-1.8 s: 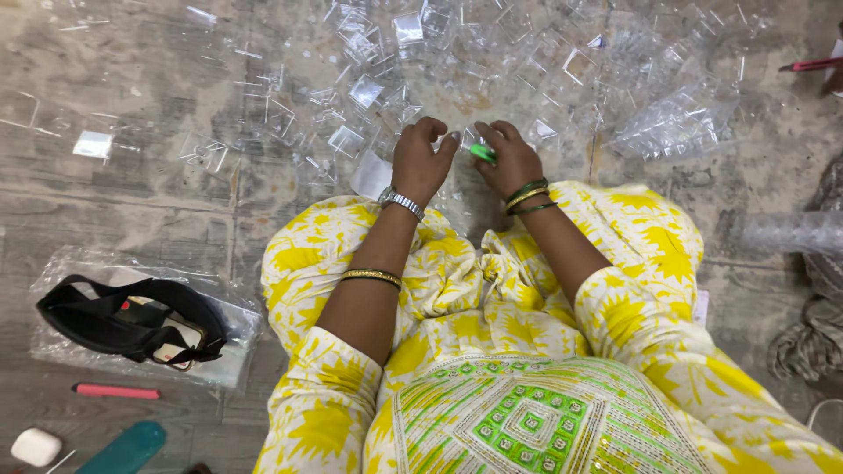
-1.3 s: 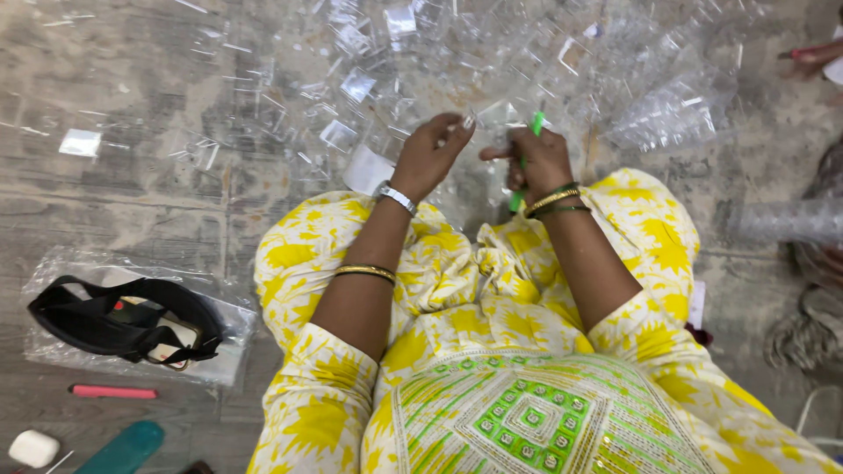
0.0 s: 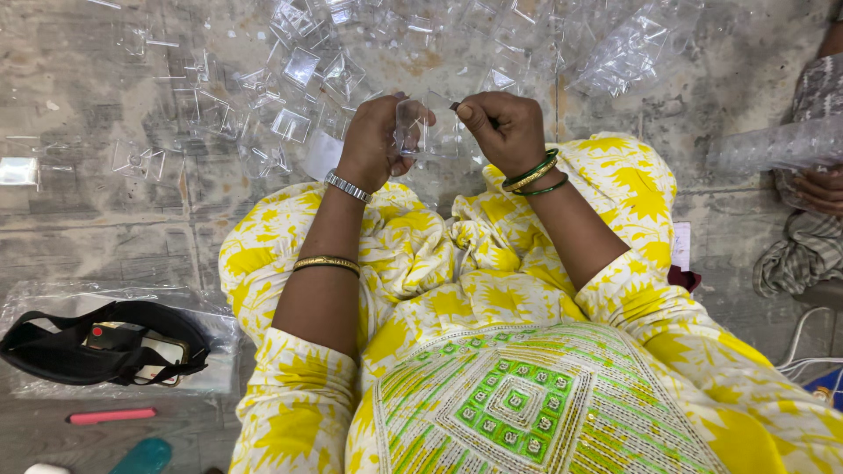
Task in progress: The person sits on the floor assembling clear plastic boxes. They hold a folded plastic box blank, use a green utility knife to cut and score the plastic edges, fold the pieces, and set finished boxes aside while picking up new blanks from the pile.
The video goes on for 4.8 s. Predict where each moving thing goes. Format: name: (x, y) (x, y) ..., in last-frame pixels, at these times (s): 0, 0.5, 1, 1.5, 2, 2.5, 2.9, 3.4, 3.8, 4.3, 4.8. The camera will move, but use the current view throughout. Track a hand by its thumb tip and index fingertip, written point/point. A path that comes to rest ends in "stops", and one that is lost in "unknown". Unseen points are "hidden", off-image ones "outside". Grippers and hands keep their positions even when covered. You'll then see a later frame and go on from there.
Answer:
green utility knife: (469, 115) (450, 133) (432, 154) (464, 123) (444, 133) (448, 150) (553, 74) (515, 95) (396, 147) (407, 130) (419, 101)
clear plastic box: (425, 130) (410, 117) (402, 117) (431, 132) (398, 130) (411, 123) (515, 83) (502, 81) stops
clear plastic box: hidden hidden hidden hidden hidden hidden hidden hidden hidden (391, 147) (393, 113)
left hand: (398, 97)/(424, 120) (363, 84)/(393, 95) (353, 87)/(372, 86) (400, 101)/(416, 117) (359, 94)/(376, 105) (371, 79)/(389, 93) (365, 74)/(366, 71) (355, 76)/(345, 69) (345, 78)/(331, 68) (357, 79)/(346, 73) (337, 81)/(326, 71)
right hand: (458, 108)/(464, 111) (444, 122)/(440, 141) (436, 131)/(422, 163) (441, 123)/(454, 132) (420, 130)/(430, 153) (427, 145)/(428, 154) (536, 78)/(534, 90) (499, 91)/(501, 93) (401, 157)/(390, 139) (399, 143)/(408, 119) (408, 106)/(416, 90)

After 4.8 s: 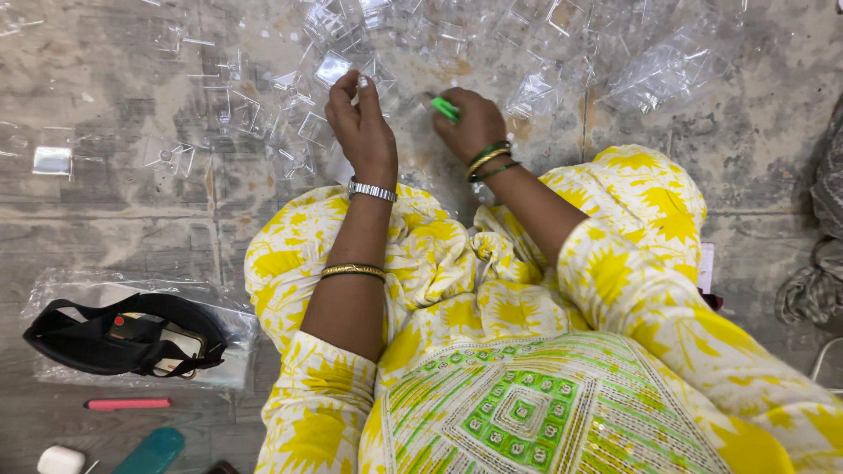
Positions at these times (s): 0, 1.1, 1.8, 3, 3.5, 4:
green utility knife: (445, 108) (486, 119) (446, 149) (581, 75) (417, 124) (472, 113)
clear plastic box: (419, 118) (441, 130) (420, 122) (543, 84) (538, 91) (538, 91)
left hand: (367, 85)/(356, 75) (413, 97)/(436, 123) (367, 88)/(382, 90) (394, 93)/(379, 82) (296, 92)/(284, 78) (328, 77)/(319, 69)
right hand: (434, 113)/(443, 97) (483, 108)/(484, 114) (455, 133)/(438, 171) (566, 71)/(585, 63) (413, 129)/(398, 106) (439, 108)/(446, 99)

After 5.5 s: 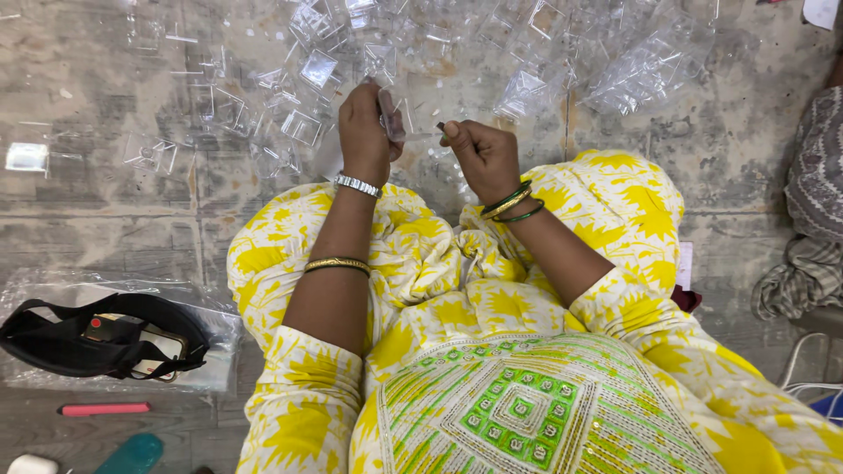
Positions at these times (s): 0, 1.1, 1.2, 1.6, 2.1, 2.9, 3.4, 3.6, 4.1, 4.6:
green utility knife: (450, 134) (449, 173) (451, 168) (472, 162) (484, 159) (575, 61) (563, 55) (547, 65) (544, 72) (581, 60)
clear plastic box: (407, 117) (423, 136) (428, 132) (423, 109) (435, 120) (533, 91) (527, 90) (518, 99) (498, 105) (498, 105)
left hand: (367, 87)/(382, 105) (409, 87)/(400, 98) (422, 93)/(411, 99) (379, 80)/(379, 95) (397, 87)/(398, 110) (410, 97)/(406, 104) (416, 108)/(409, 109) (416, 111)/(409, 110) (420, 114)/(409, 108) (424, 110)/(412, 106)
right hand: (449, 128)/(446, 140) (450, 129)/(435, 175) (456, 127)/(441, 174) (482, 119)/(461, 161) (492, 108)/(480, 122) (555, 70)/(570, 55) (533, 74)/(550, 50) (523, 74)/(527, 69) (531, 91)/(547, 54) (547, 65)/(593, 27)

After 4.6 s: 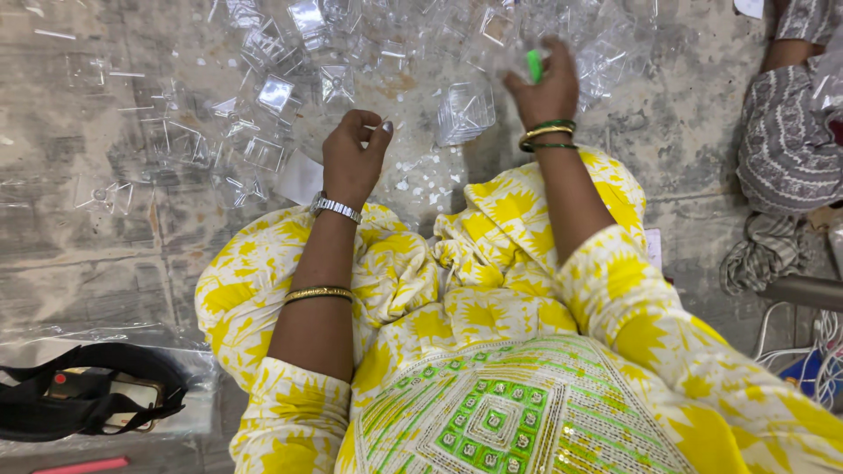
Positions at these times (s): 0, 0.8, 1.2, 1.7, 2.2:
green utility knife: (535, 65) (472, 127) (445, 123) (476, 156) (462, 138)
clear plastic box: (511, 63) (381, 130) (397, 129) (406, 121) (402, 136)
left hand: (387, 125)/(376, 122) (347, 89)/(382, 110) (365, 100)/(384, 116) (363, 105)/(352, 124) (342, 87)/(370, 105)
right hand: (504, 72)/(543, 33) (459, 134)/(446, 97) (447, 112)/(444, 127) (481, 108)/(450, 139) (422, 145)/(424, 138)

